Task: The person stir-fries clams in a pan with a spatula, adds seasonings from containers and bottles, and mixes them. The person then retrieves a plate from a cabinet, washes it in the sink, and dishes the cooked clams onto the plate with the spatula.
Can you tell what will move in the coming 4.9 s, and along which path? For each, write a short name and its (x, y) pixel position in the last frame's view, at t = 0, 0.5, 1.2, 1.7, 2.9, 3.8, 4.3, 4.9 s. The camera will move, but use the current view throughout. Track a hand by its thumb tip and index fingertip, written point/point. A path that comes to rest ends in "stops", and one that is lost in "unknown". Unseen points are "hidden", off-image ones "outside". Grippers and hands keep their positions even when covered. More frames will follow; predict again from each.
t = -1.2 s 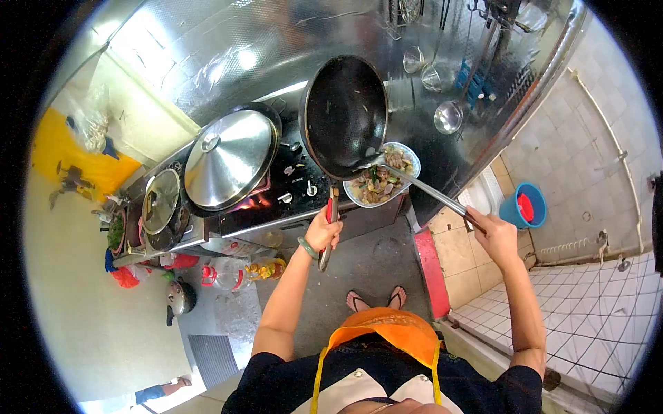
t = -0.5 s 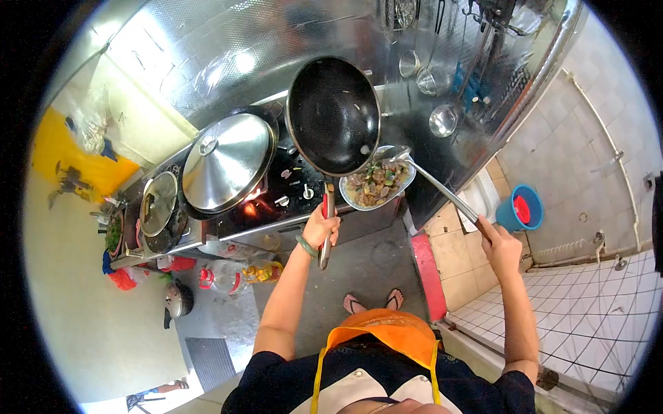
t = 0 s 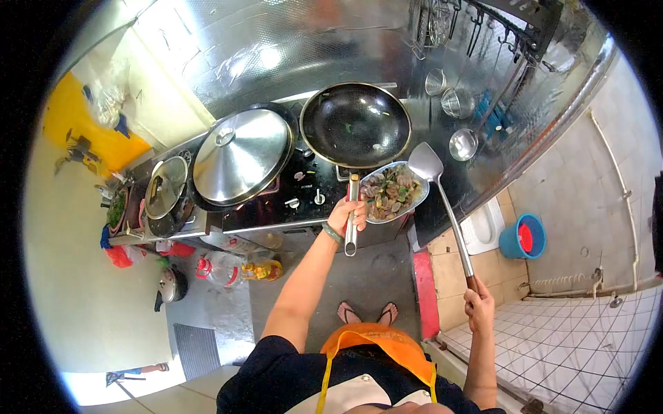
long metal spatula with wooden grip: (451, 215) (453, 220) (448, 225) (449, 194) (380, 147) (432, 224) (411, 239) (415, 234)
left hand: (360, 202)/(363, 197) (359, 191)/(363, 188) (346, 185)/(356, 188) (333, 199)/(356, 204) (342, 230)/(356, 233) (359, 215)/(359, 212) (364, 220)/(362, 214) (365, 225)/(365, 220)
right hand: (467, 293)/(471, 276) (467, 298)/(471, 281) (461, 297)/(466, 281) (466, 274)/(471, 256) (413, 193)/(417, 182) (447, 300)/(451, 291) (427, 304)/(433, 293) (431, 302)/(438, 291)

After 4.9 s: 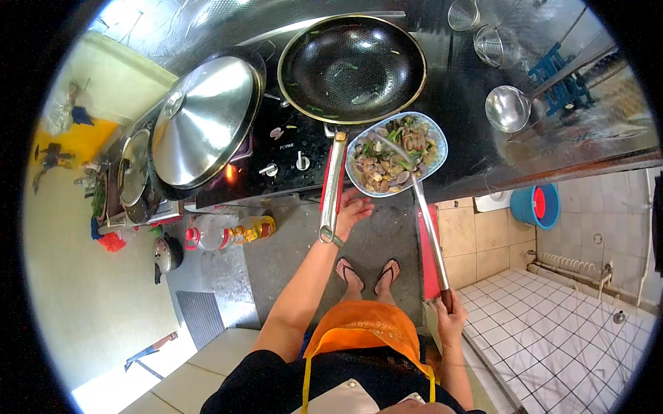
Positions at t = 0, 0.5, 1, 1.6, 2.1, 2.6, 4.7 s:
long metal spatula with wooden grip: (426, 212) (444, 210) (424, 229) (463, 210) (462, 213) (473, 199) hidden
blue-rimmed oval plate of clams: (397, 154) (397, 154) (397, 154) (394, 159) (392, 168) (388, 186) (260, 377)
left hand: (363, 200)/(362, 191) (360, 198)/(359, 187) (361, 191)/(362, 185) (362, 187)/(363, 175) (363, 204)/(364, 185) (354, 226)/(353, 204) outside/(282, 402)
right hand: (439, 300)/(448, 288) (447, 294)/(455, 282) (447, 309)/(454, 296) (463, 304)/(471, 290) (463, 301)/(470, 287) (474, 302)/(481, 289) (77, 260)/(81, 242)

